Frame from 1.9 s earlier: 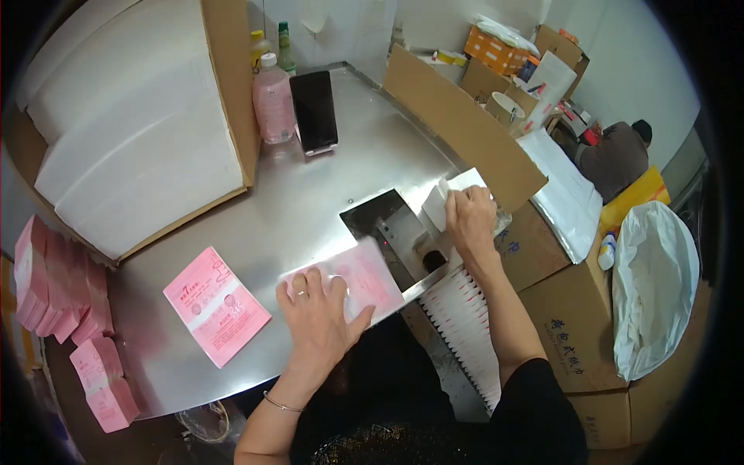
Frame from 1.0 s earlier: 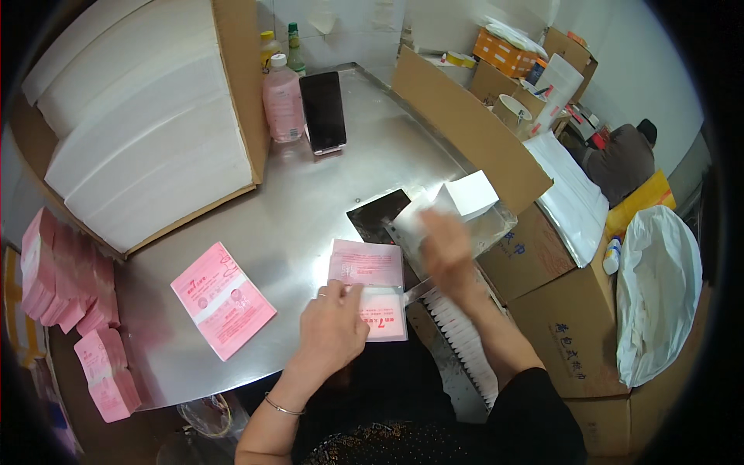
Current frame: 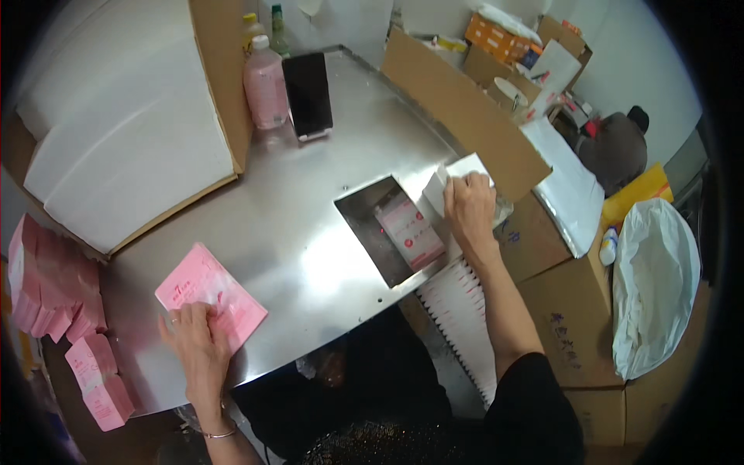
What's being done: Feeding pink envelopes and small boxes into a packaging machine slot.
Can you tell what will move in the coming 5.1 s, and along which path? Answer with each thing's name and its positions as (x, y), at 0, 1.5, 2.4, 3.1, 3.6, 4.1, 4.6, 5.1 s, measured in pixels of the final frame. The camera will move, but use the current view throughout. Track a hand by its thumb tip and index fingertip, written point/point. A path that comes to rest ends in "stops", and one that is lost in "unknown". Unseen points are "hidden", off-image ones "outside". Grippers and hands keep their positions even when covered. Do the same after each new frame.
pink plastic tissue wrapper: (210, 300) (333, 271) (339, 278) (407, 234) (407, 234) hidden hidden hidden
pink plastic tissue wrapper: hidden (209, 306) (209, 306) (213, 299) (334, 290) (335, 278) (336, 278) (356, 282)
folded white tissues: hidden hidden hidden hidden (442, 194) (330, 310) hidden hidden
left hand: (218, 331)/(213, 317) (342, 307)/(324, 264) (333, 319)/(324, 276) (215, 328)/(211, 313) (320, 312)/(332, 281) (336, 318)/(326, 278) (348, 304)/(330, 271) (353, 314)/(341, 285)
right hand: (446, 190)/(453, 191) (335, 289)/(331, 280) (347, 325)/(329, 306) (450, 191)/(455, 183) (453, 189)/(454, 183) (363, 303)/(345, 283) (435, 203)/(443, 192) (437, 222)/(435, 199)

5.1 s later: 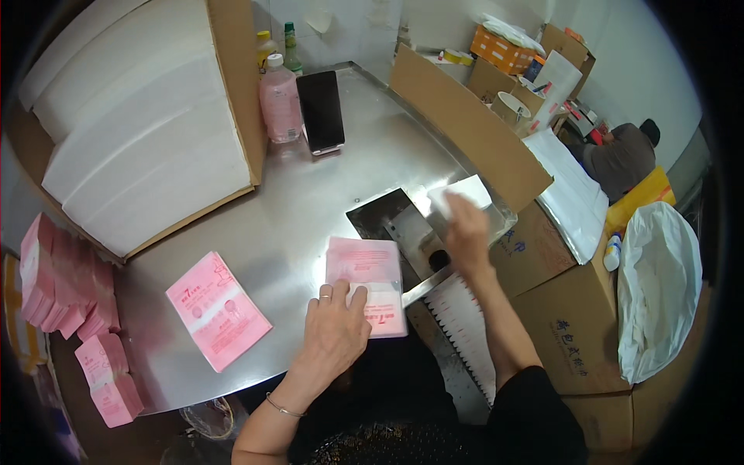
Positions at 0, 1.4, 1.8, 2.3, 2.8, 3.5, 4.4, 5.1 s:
pink plastic tissue wrapper: (365, 287) (358, 244) (384, 249) (418, 243) hidden hidden hidden hidden
pink plastic tissue wrapper: (219, 310) (219, 310) (219, 310) (212, 299) (338, 282) (337, 274) (351, 277) (418, 244)
left hand: (361, 317)/(350, 290) (372, 318)/(378, 303) (302, 333)/(308, 317) (222, 325)/(219, 316) (349, 324)/(326, 275) (343, 302)/(324, 282) (352, 326)/(348, 273) (215, 340)/(215, 325)
right hand: (442, 229)/(440, 208) (359, 250)/(359, 242) (392, 246)/(400, 253) (452, 203)/(457, 204) (348, 317)/(335, 297) (449, 205)/(453, 206) (353, 285)/(347, 268) (452, 203)/(459, 204)

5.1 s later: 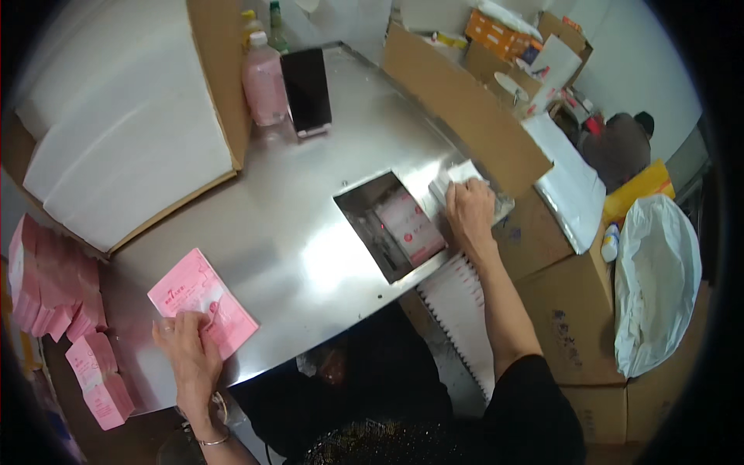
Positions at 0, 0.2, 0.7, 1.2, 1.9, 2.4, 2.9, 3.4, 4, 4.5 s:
pink plastic tissue wrapper: (202, 305) (246, 276) (345, 290) (327, 276) (340, 270) (340, 236) (405, 228) (405, 228) hidden hidden
pink plastic tissue wrapper: hidden hidden (200, 311) (200, 311) (200, 311) (200, 311) (198, 296) (251, 281) (298, 276) (308, 288)
folded white tissues: (456, 180) (456, 179) (357, 239) hidden hidden hidden hidden hidden hidden hidden
folded white tissues: hidden hidden hidden hidden hidden hidden hidden hidden (466, 187) (433, 207)
left hand: (203, 335)/(201, 320) (249, 319)/(251, 305) (339, 317)/(338, 286) (328, 304)/(316, 269) (347, 293)/(330, 270) (334, 317)/(330, 264) (205, 325)/(186, 296) (267, 313)/(265, 303) (323, 306)/(295, 265) (323, 310)/(300, 284)
right hand: (448, 187)/(455, 188) (449, 188)/(454, 193) (385, 268)/(374, 247) (407, 222)/(411, 207) (458, 197)/(454, 182) (343, 251)/(336, 233) (446, 199)/(453, 195) (466, 194)/(464, 176) (315, 302)/(309, 287) (428, 225)/(434, 212)

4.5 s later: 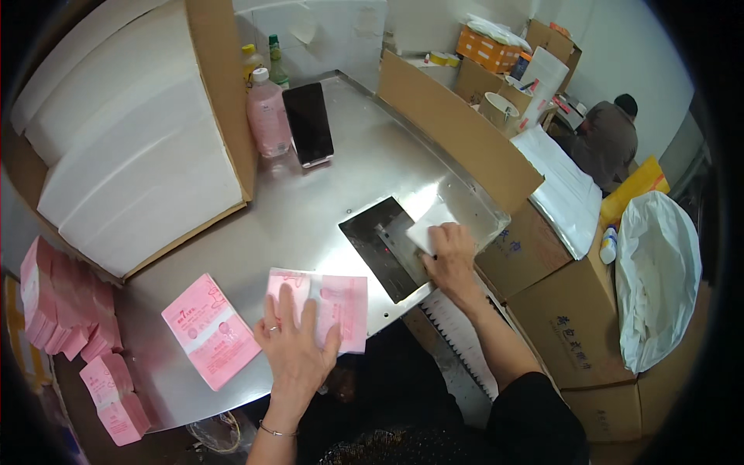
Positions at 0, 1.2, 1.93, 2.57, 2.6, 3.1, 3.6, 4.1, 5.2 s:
pink plastic tissue wrapper: (317, 309) (298, 307) (312, 312) stops
folded white tissues: (431, 228) (375, 263) (458, 215) stops
long block of white tissues: hidden (116, 180) (108, 145) (103, 148) (104, 146) (101, 150) (105, 144) (101, 172) (277, 204)
left hand: (332, 330)/(310, 306) (341, 325)/(316, 291) (111, 220)/(76, 217) (80, 206)/(50, 205) (80, 207)/(51, 204) (79, 207)/(53, 196) (98, 191)/(65, 174) (97, 237)/(57, 243) (239, 238)/(204, 220)
right hand: (428, 245)/(433, 232) (397, 267)/(389, 256) (202, 137)/(224, 85) (212, 116)/(228, 85) (213, 115)/(229, 84) (187, 117)/(207, 80) (182, 117)/(197, 88) (194, 151)/(203, 111) (328, 217)/(332, 184)

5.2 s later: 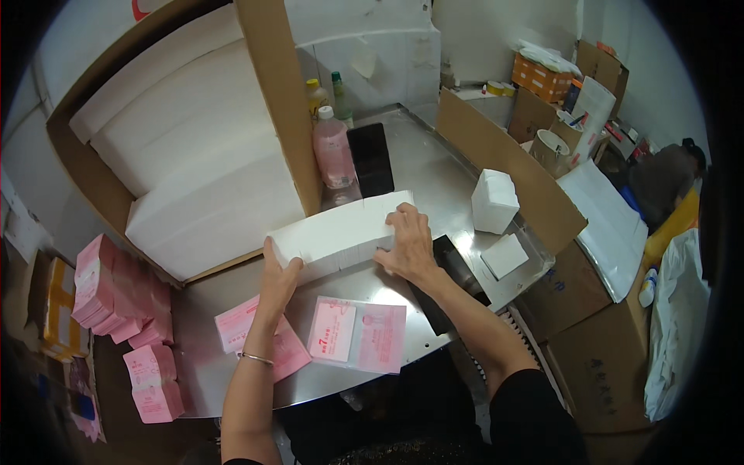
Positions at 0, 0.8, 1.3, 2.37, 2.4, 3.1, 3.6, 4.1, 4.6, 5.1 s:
pink plastic tissue wrapper: (357, 334) (357, 334) (357, 334) (357, 334) (357, 334) (359, 333) (372, 325) (389, 324) (430, 277) (460, 282)
folded white tissues: (503, 256) (503, 256) (503, 256) (514, 271) (525, 269) hidden hidden hidden hidden hidden
long block of white tissues: (341, 235) (331, 234) (325, 261) (455, 169) stops
folded white tissues: hidden hidden hidden hidden hidden (514, 220) (514, 224) (388, 339) hidden hidden
left hand: (302, 261)/(269, 240) (343, 247)/(285, 237) (333, 275)/(304, 235) (440, 170)/(413, 166) (438, 179)/(414, 170) (384, 347)/(365, 328) (395, 350)/(367, 323) (388, 364)/(380, 319) (310, 328)/(285, 309) (281, 330)/(259, 313)
right hand: (386, 249)/(392, 219) (351, 269)/(359, 236) (437, 253)/(444, 225) (513, 281)/(512, 282) (525, 279)/(524, 279) (501, 240)/(507, 235) (509, 242)/(510, 230) (389, 362)/(380, 344) (442, 282)/(445, 287) (505, 245)/(515, 228)

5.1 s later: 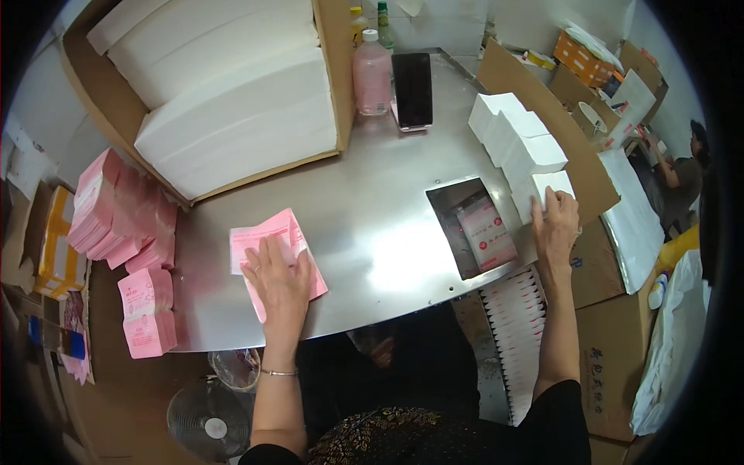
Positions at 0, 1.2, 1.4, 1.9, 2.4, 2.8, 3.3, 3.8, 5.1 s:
pink plastic tissue wrapper: (274, 258) (360, 242) (414, 253) (403, 253) (430, 261) (430, 262) (432, 262) (421, 244) hidden
pink plastic tissue wrapper: hidden (274, 264) (274, 264) (274, 264) (274, 264) (274, 264) (274, 264) (274, 264) (416, 245)
folded white tissues: (551, 186) (548, 184) (421, 271) hidden hidden hidden hidden hidden hidden
left hand: (292, 259)/(271, 238) (357, 273)/(357, 265) (411, 291)/(411, 264) (409, 279)/(398, 244) (422, 284)/(416, 265) (423, 285)/(418, 264) (423, 285)/(418, 266) (416, 293)/(421, 243) (418, 294)/(409, 251)
right hand: (535, 202)/(547, 187) (542, 203)/(545, 186) (446, 278)/(439, 252) (515, 215)/(521, 200) (538, 200)/(543, 186) (538, 199)/(541, 190) (546, 200)/(546, 189) (415, 255)/(414, 241) (416, 273)/(413, 255)

